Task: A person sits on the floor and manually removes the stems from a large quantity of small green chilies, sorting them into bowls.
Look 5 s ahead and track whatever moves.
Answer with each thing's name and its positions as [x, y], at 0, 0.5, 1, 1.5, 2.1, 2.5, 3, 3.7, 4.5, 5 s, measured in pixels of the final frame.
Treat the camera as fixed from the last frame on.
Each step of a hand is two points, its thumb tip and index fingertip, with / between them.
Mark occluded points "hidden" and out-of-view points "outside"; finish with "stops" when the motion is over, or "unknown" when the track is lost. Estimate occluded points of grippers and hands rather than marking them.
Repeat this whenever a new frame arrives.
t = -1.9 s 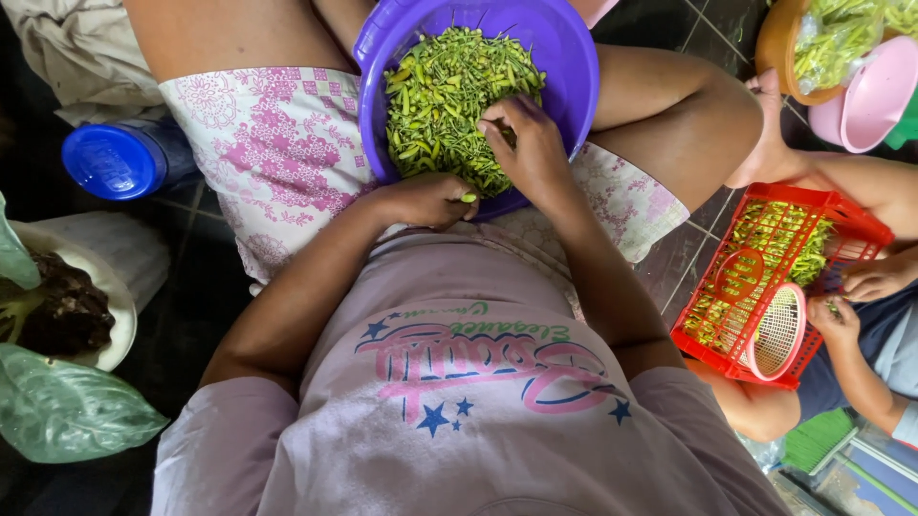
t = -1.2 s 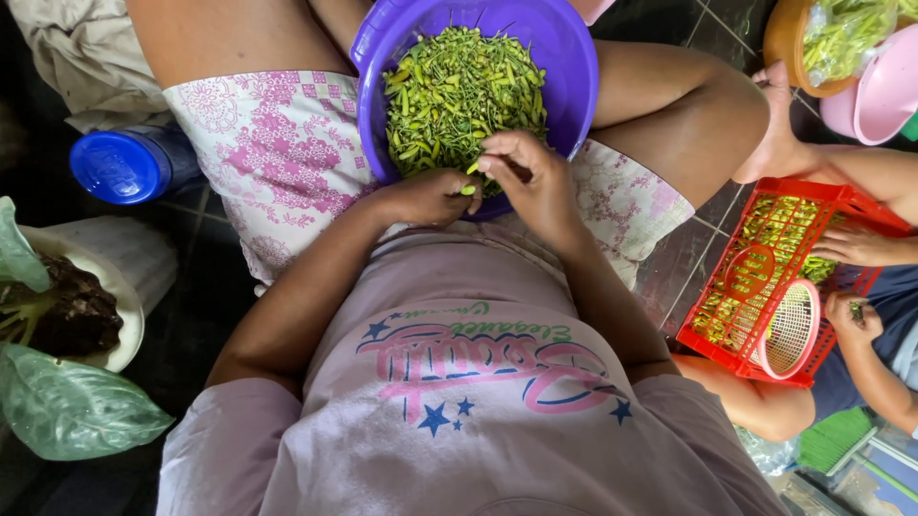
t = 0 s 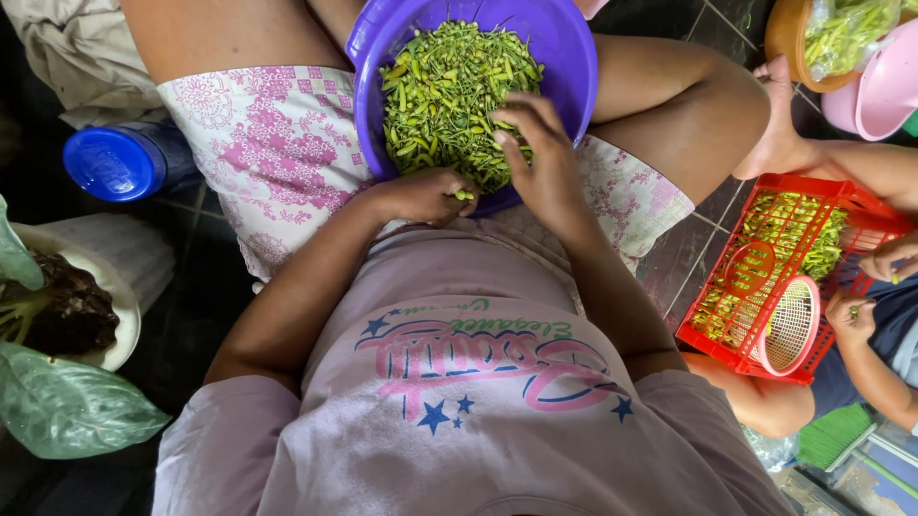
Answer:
first handful of green chilies: [465, 195] [465, 190] [464, 191] [437, 175] [450, 178] [437, 183] [450, 184] [459, 191] [470, 185] [470, 178]
left hand: [460, 209]/[460, 219] [464, 197]/[463, 217] [465, 197]/[458, 221] [443, 192]/[447, 196] [470, 181]/[448, 210] [444, 195]/[449, 208] [465, 192]/[458, 210] [463, 197]/[471, 211] [467, 191]/[480, 208] [467, 183]/[477, 200]
right hand: [502, 133]/[495, 112] [492, 163]/[492, 153] [484, 196]/[477, 187] [499, 180]/[489, 167] [489, 189]/[483, 179] [565, 197]/[570, 181] [609, 181]/[602, 168] [596, 57]/[589, 24] [512, 89]/[523, 24] [549, 93]/[534, 61]

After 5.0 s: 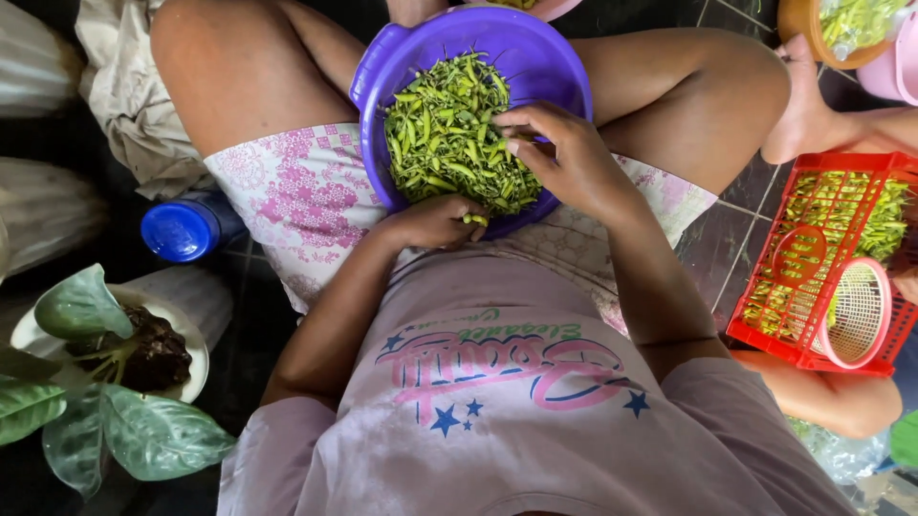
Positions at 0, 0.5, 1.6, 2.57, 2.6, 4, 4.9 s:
right hand: [515, 142]/[497, 118] [463, 164]/[463, 153] [488, 208]/[481, 201] [481, 212]/[483, 205] [479, 214]/[480, 207] [499, 225]/[494, 216] [445, 225]/[448, 201]

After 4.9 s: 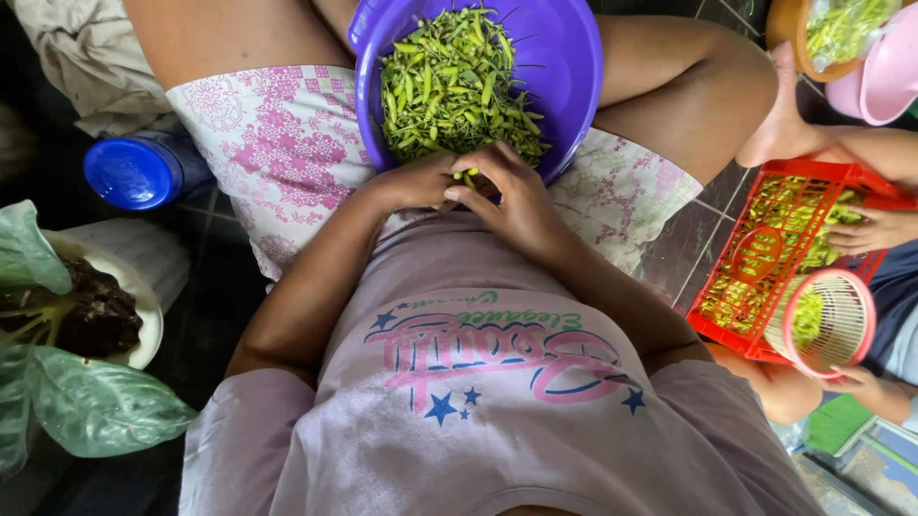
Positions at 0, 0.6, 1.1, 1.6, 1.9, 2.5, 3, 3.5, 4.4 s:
left hand: [459, 186]/[461, 199] [462, 194]/[452, 212] [468, 194]/[470, 210] [463, 196]/[477, 208] [468, 193]/[477, 203] [464, 202]/[454, 219] [460, 205]/[458, 217] [467, 204]/[458, 214] [469, 200]/[451, 217]
right hand: [447, 189]/[454, 163] [469, 194]/[461, 182] [594, 29]/[600, 24] [512, 117]/[514, 101] [496, 173]/[491, 167] [486, 182]/[490, 174] [497, 115]/[493, 82] [459, 133]/[463, 128] [475, 184]/[479, 175]

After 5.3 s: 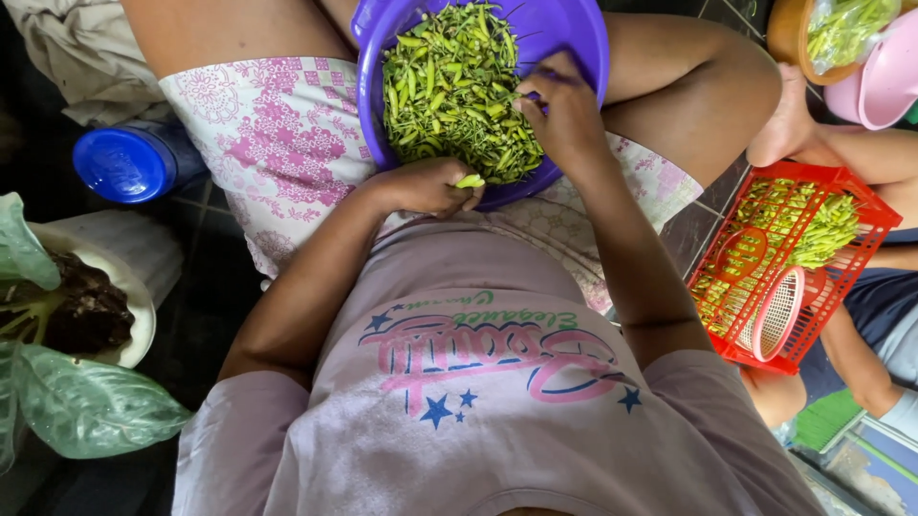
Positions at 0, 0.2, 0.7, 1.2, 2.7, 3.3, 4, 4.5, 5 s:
second handful of green chilies: [469, 182] [470, 178] [466, 180] [464, 181] [461, 168] [442, 171] [450, 175] [429, 178] [460, 159]
left hand: [466, 199]/[461, 214] [465, 196]/[466, 215] [464, 198]/[452, 215] [460, 197]/[451, 216] [465, 180]/[463, 200] [438, 194]/[442, 195] [451, 193]/[445, 213] [428, 200]/[431, 210] [465, 178]/[444, 198]
right hand: [521, 100]/[522, 97] [519, 145]/[511, 128] [479, 187]/[474, 177] [478, 181]/[480, 177] [506, 172]/[503, 175] [478, 185]/[460, 168] [608, 160]/[600, 154] [701, 103]/[715, 74] [573, 139]/[575, 94]

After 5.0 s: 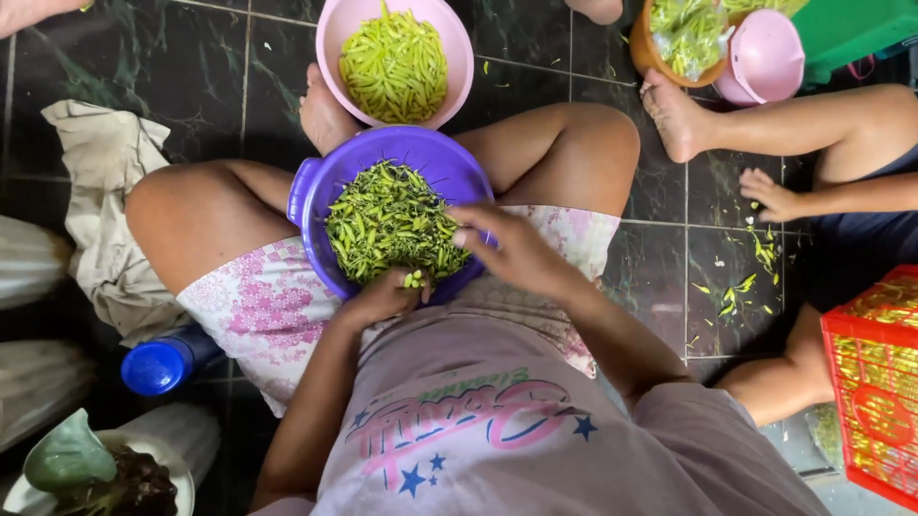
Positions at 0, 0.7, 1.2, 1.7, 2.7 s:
left hand: [425, 291]/[413, 315] [420, 303]/[417, 314] [422, 306]/[432, 313] [421, 305]/[433, 315] [419, 297]/[432, 297]
right hand: [461, 239]/[446, 210] [415, 296]/[414, 281] [441, 149]/[436, 117] [435, 269]/[428, 238] [432, 270]/[429, 264]

